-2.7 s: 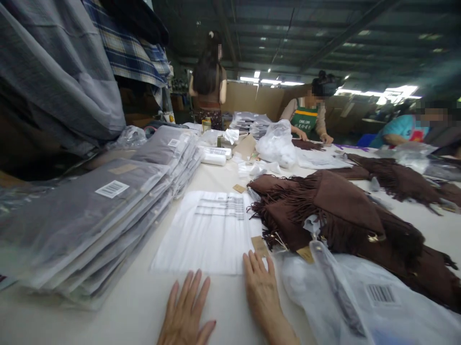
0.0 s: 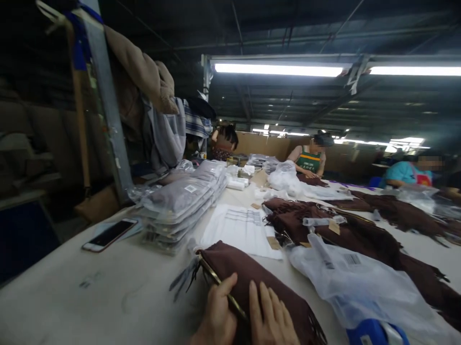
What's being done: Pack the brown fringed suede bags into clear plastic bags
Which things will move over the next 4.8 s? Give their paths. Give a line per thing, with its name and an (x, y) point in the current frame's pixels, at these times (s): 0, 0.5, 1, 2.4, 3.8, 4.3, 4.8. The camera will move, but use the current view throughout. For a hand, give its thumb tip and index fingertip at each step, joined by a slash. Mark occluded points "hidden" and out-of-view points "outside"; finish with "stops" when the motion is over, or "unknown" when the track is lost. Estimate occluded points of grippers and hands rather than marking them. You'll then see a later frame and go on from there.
brown fringed suede bag: (258, 287) (250, 284) (251, 291) (231, 305) (232, 311) (231, 308) (228, 314)
left hand: (239, 274)/(239, 273) (221, 284)/(239, 266) (225, 269)/(230, 265) (182, 317)/(191, 314) outside/(251, 332) (218, 325)/(252, 314) (226, 343)/(252, 330)

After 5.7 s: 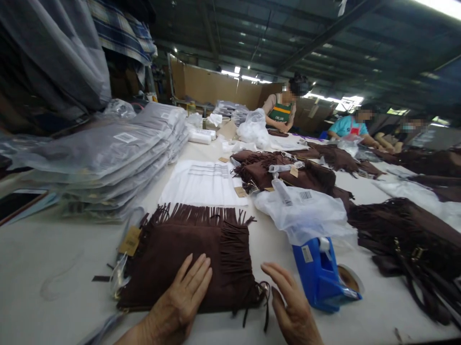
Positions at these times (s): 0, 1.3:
right hand: (271, 290)/(258, 267) (259, 281)/(248, 266)

